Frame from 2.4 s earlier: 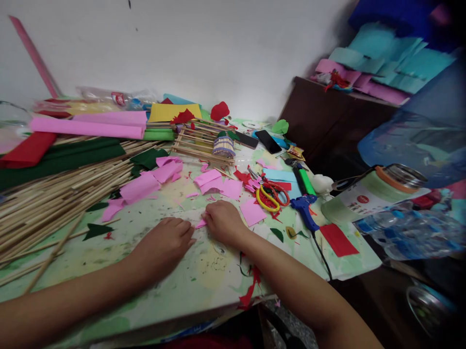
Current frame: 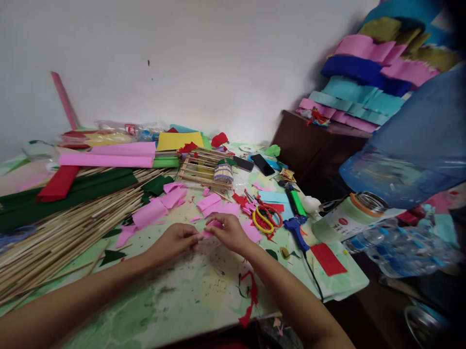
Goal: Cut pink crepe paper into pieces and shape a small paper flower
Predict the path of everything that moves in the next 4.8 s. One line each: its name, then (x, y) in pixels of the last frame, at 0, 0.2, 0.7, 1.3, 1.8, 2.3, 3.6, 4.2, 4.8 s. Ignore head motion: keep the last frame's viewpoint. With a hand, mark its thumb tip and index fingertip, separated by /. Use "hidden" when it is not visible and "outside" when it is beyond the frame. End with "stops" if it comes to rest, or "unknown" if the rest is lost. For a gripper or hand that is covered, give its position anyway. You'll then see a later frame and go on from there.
scissors with yellow and red handles: (261, 214) (261, 214) (258, 212) (275, 199) (234, 217) (209, 231) (210, 235) stops
small folded pink crepe paper: (208, 233) (209, 229) (195, 206) (185, 198) (181, 195) (187, 202) (188, 202) stops
left hand: (204, 235)/(198, 248) (203, 234)/(194, 248) (195, 213)/(192, 218) (188, 207)/(185, 209) (184, 204)/(183, 205) (189, 209)/(191, 207) (188, 208)/(191, 211) (189, 209)/(188, 216) (188, 207)/(183, 217)
right hand: (207, 227)/(205, 226) (208, 224)/(205, 226) (256, 211)/(260, 207) (274, 202)/(286, 195) (222, 214)/(226, 196) (200, 242)/(203, 221) (193, 250)/(204, 231) (194, 249)/(209, 237) (196, 246)/(210, 241)

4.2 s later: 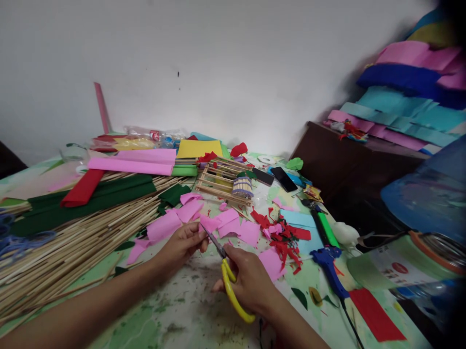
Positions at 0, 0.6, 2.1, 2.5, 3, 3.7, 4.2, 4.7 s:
scissors with yellow and red handles: (227, 265) (228, 267) (229, 265) (229, 267) (238, 254) (231, 264) stops
small folded pink crepe paper: (208, 224) (208, 225) (207, 228) (207, 233) (200, 222) (204, 232) stops
left hand: (207, 232)/(205, 240) (206, 229)/(199, 240) (205, 236)/(195, 244) (207, 239)/(193, 249) (193, 241)/(196, 237) (212, 237)/(210, 232) (215, 240)/(215, 236) (215, 239)/(214, 239)
right hand: (209, 285)/(227, 269) (212, 281)/(228, 274) (217, 279)/(229, 274) (219, 277)/(227, 275) (230, 261)/(232, 244) (223, 275)/(227, 245) (218, 279)/(226, 248) (216, 278)/(224, 256)

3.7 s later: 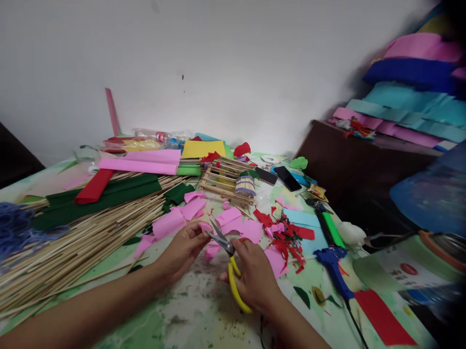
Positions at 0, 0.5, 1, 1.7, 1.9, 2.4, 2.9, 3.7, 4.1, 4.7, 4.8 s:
left hand: (214, 233)/(212, 228) (217, 235)/(217, 232) (217, 235)/(216, 234) (214, 229)/(214, 232) (215, 232)/(214, 232) (216, 234)/(216, 234) (213, 234)/(213, 237) (213, 235)/(210, 239) (213, 229)/(211, 231) stops
right hand: (225, 270)/(229, 241) (220, 274)/(228, 244) (218, 273)/(227, 252) (222, 272)/(230, 245) (218, 275)/(229, 248) (219, 275)/(229, 255) (219, 275)/(230, 263) (222, 272)/(231, 266) (224, 269)/(232, 243) (219, 273)/(228, 245) (219, 273)/(228, 245)

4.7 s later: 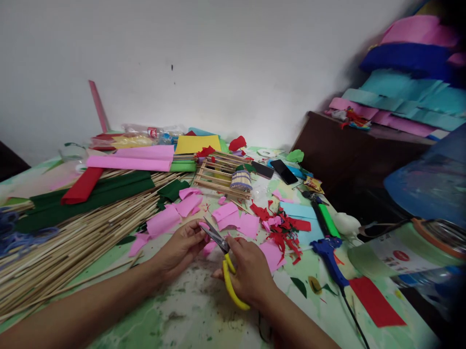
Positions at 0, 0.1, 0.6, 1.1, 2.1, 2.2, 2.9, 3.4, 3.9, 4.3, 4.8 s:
scissors with yellow and red handles: (227, 257) (227, 257) (228, 258) (226, 258) (229, 257) (235, 252) (302, 223) (304, 223) (304, 235) stops
small folded pink crepe paper: (204, 226) (204, 226) (205, 226) (203, 228) (204, 227) (203, 228) (204, 232) (200, 225) (190, 215) (191, 218) (205, 234)
pink crepe paper offcut: (209, 248) (209, 248) (209, 248) (209, 248) (209, 248) (209, 248) (209, 248) (209, 248) (209, 248) (265, 221) hidden
left hand: (211, 232)/(208, 228) (211, 232)/(208, 228) (211, 232)/(210, 229) (210, 232)/(209, 229) (211, 233)/(208, 232) (210, 232)/(207, 232) (205, 229)/(207, 228) (198, 226)/(200, 221) (196, 218)/(193, 215) (198, 220)/(194, 220) (211, 242)/(211, 234)
right hand: (216, 269)/(224, 240) (216, 269)/(224, 240) (216, 269)/(225, 242) (212, 274)/(224, 245) (216, 269)/(227, 255) (226, 257)/(233, 244) (304, 226)/(312, 216) (300, 226)/(307, 224) (226, 245)/(230, 227) (272, 220)/(265, 222) (207, 232)/(211, 240)

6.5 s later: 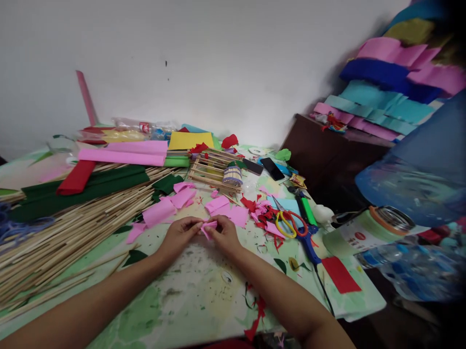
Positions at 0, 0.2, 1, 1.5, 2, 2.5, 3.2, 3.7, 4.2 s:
scissors with yellow and red handles: (284, 219) (284, 219) (284, 219) (284, 209) (290, 216) (227, 229) (224, 239) stops
small folded pink crepe paper: (208, 228) (209, 226) (203, 227) (202, 229) (199, 227) (199, 224) stops
right hand: (207, 228)/(207, 223) (208, 224)/(208, 224) (206, 232)/(203, 233) (280, 209)/(279, 205) (292, 213)/(300, 209) (226, 236)/(229, 217) (217, 246)/(224, 227) (216, 248)/(223, 229) (217, 248)/(222, 231)

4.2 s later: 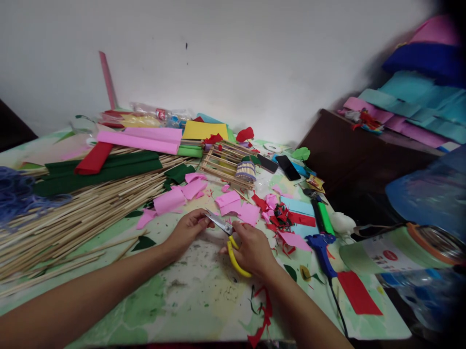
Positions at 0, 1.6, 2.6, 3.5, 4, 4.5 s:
notched pink crepe paper scrap: hidden (289, 192) (279, 188) (228, 202) (204, 208) (210, 215)
right hand: (225, 245)/(231, 228) (257, 217)/(257, 216) (275, 190)/(280, 186) (237, 193)/(234, 191) (218, 219)/(221, 216) (213, 222)/(213, 223)

